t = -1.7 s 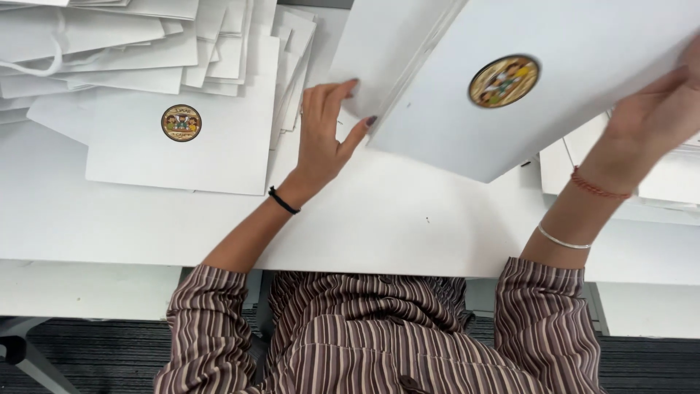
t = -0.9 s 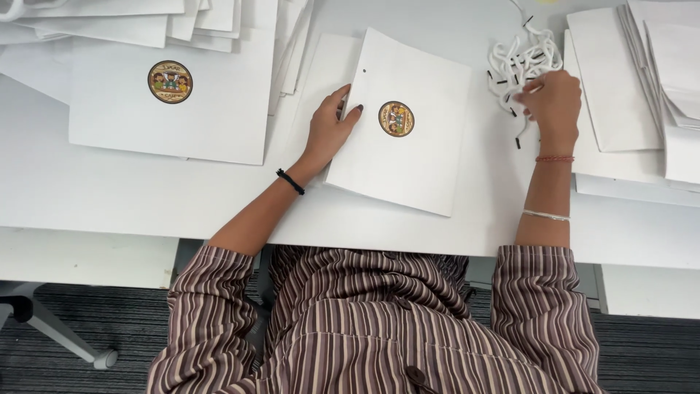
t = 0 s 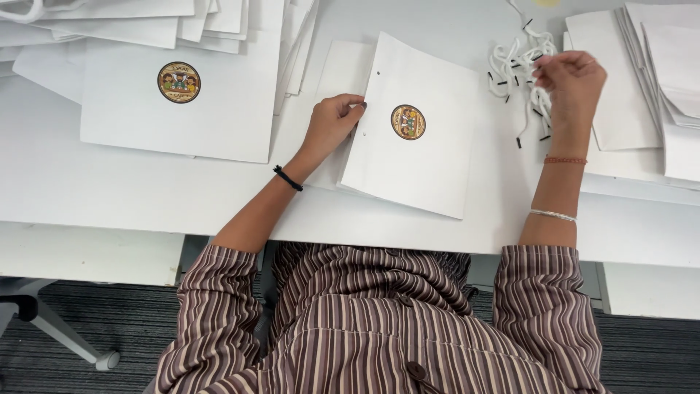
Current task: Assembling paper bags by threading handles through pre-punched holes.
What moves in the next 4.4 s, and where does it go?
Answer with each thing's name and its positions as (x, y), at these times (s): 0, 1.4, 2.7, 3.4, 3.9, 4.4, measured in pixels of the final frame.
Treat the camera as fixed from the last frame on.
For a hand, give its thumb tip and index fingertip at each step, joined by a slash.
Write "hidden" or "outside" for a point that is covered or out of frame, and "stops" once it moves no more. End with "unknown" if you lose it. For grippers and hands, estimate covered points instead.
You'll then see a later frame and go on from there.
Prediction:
white cord handle with black tips: (542, 85) (443, 131) (420, 126) (415, 132) (425, 106) (451, 97)
left hand: (363, 110)/(363, 102) (370, 137)/(374, 124) (329, 112)/(341, 89) (318, 122)/(324, 121) (317, 118)/(336, 121) (327, 123)/(330, 119)
right hand: (543, 61)/(547, 59) (386, 146)/(383, 144) (399, 136)/(396, 130) (404, 136)/(402, 130) (466, 100)/(464, 96) (531, 80)/(533, 76)

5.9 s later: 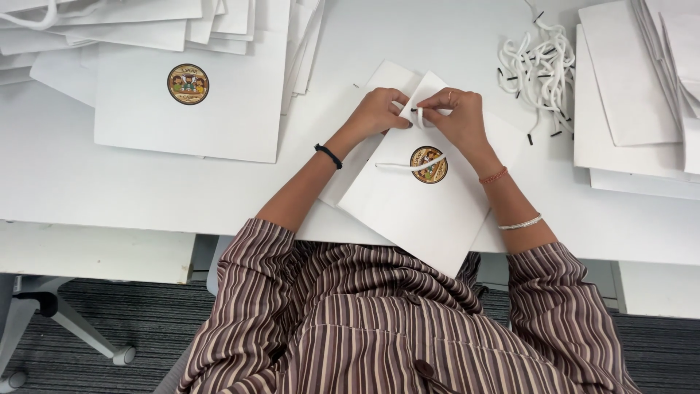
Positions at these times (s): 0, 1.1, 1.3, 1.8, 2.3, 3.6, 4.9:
white paper bag with round logo: (427, 170) (426, 169) (426, 171) (426, 171) (426, 172) (452, 188) (430, 57)
white cord handle with black tips: (443, 153) (440, 156) (440, 158) (442, 156) (442, 158) (481, 174) (434, 83)
white cord handle with black tips: hidden hidden hidden hidden hidden (546, 81) (576, 79)
left hand: (408, 126)/(409, 107) (392, 119)/(396, 113) (392, 119)/(396, 114) (398, 111)/(398, 115) (406, 111)/(404, 109) (414, 157)/(432, 149) (380, 32)/(397, 13)
right hand: (425, 111)/(420, 103) (418, 114)/(402, 105) (417, 110)/(412, 106) (411, 118)/(407, 106) (422, 112)/(418, 87) (548, 66)/(548, 48) (628, 38)/(631, 34)

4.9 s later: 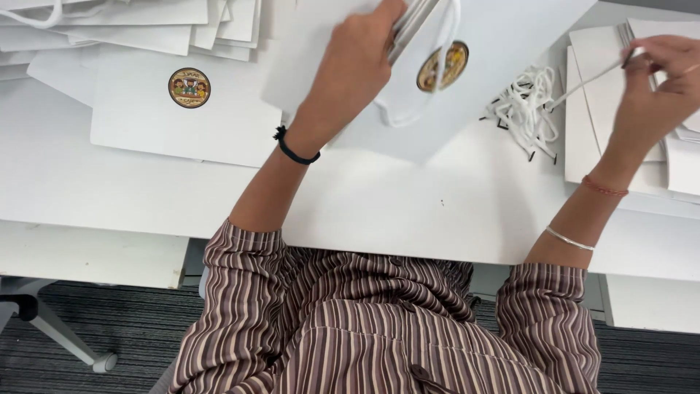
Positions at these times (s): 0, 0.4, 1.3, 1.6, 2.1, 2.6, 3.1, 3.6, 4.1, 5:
white paper bag with round logo: (432, 68) (421, 61) (436, 68) (436, 67) (432, 64) (431, 62) (434, 72) (428, 65) (419, 60) (412, 53)
white cord handle with black tips: (435, 93) (425, 162) (419, 149) (418, 148) (413, 150) (411, 151) (407, 153) (413, 136) (410, 138) (404, 141)
white cord handle with black tips: (569, 93) (567, 85) (477, 123) (479, 120) (479, 119) (479, 118) (481, 118) (465, 114) (464, 103) (468, 103)
left hand: (385, 43)/(401, 26) (417, 67)/(426, 66) (436, 78)/(437, 79) (436, 75)/(437, 76) (429, 73)/(433, 72) (428, 75)/(432, 73) (426, 80)/(428, 86) (421, 74)/(424, 79) (440, 58)/(443, 60) (431, 65)/(451, 47)
right hand: (617, 57)/(620, 53) (606, 19)/(615, 10) (480, 72)/(484, 62) (480, 70)/(494, 60) (480, 66)/(497, 60) (477, 68)/(494, 60) (474, 77)/(472, 66) (474, 62)/(463, 54) (467, 49)/(483, 48) (466, 56)/(467, 44)

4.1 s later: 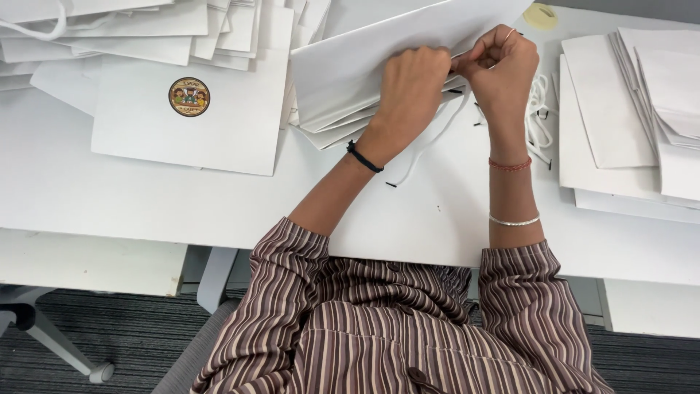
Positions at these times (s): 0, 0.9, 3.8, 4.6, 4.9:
white paper bag with round logo: (413, 70) (406, 64) (401, 53) (455, 76) (457, 74)
white cord handle with black tips: (405, 145) (399, 148) (384, 140) (417, 154) (418, 155)
white cord handle with black tips: (457, 112) (461, 111) (556, 94) (516, 107) (516, 108)
left hand: (433, 69)/(436, 70) (424, 75)/(444, 58) (357, 59)/(359, 48) (379, 87)/(385, 88) (379, 89)/(385, 87)
right hand: (459, 60)/(475, 59) (459, 67)/(459, 55) outside/(697, 41) (430, 72)/(411, 81) (425, 77)/(407, 83)

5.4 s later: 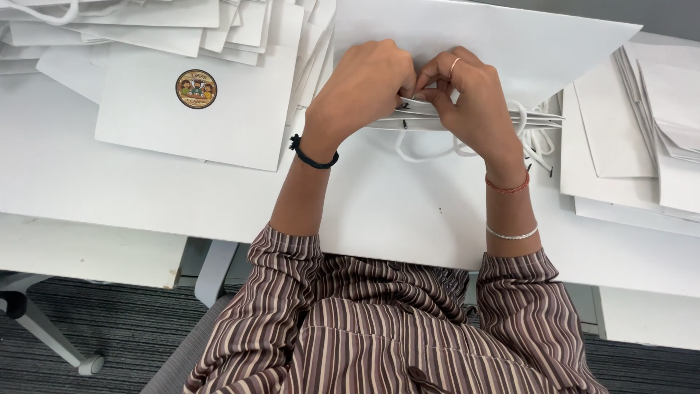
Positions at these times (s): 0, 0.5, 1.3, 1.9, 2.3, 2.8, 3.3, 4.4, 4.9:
white paper bag with round logo: (465, 83) (468, 76) (478, 72) (475, 71) (471, 71) (471, 70) (481, 75) hidden hidden
white cord handle with black tips: (422, 160) (426, 157) (433, 156) (432, 150) (434, 152) hidden hidden hidden hidden
white cord handle with black tips: (518, 129) (528, 119) (526, 123) (528, 116) (506, 93) (469, 137) (519, 121) hidden hidden
left hand: (391, 92)/(395, 95) (393, 86)/(399, 88) (396, 74)/(389, 76) (400, 69)/(397, 69) (399, 69)/(402, 69) (396, 58)/(403, 61) (416, 94)/(405, 77) outside unknown
right hand: (427, 89)/(426, 85) (430, 85)/(425, 71) (418, 83)/(426, 85) (439, 83)/(437, 83) (499, 50)/(487, 53) (435, 141)/(443, 116) (494, 135)/(494, 117) unknown

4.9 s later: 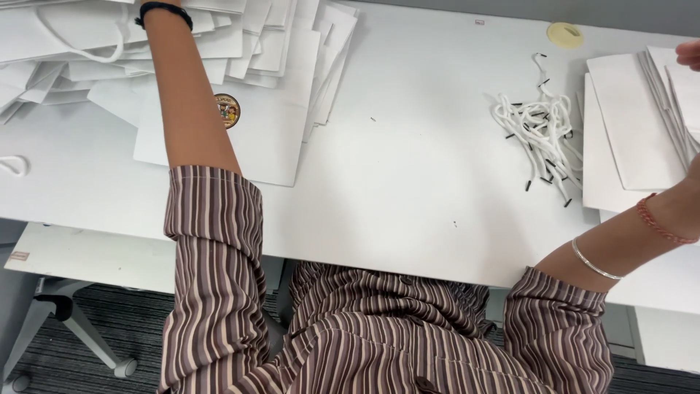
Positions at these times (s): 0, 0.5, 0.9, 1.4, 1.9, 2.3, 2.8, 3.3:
second white paper bag with round logo: (685, 104) (685, 104) outside outside (534, 76) (426, 154) (409, 177) (410, 180)
white cord handle with black tips: hidden hidden hidden hidden hidden hidden (518, 119) (563, 77)

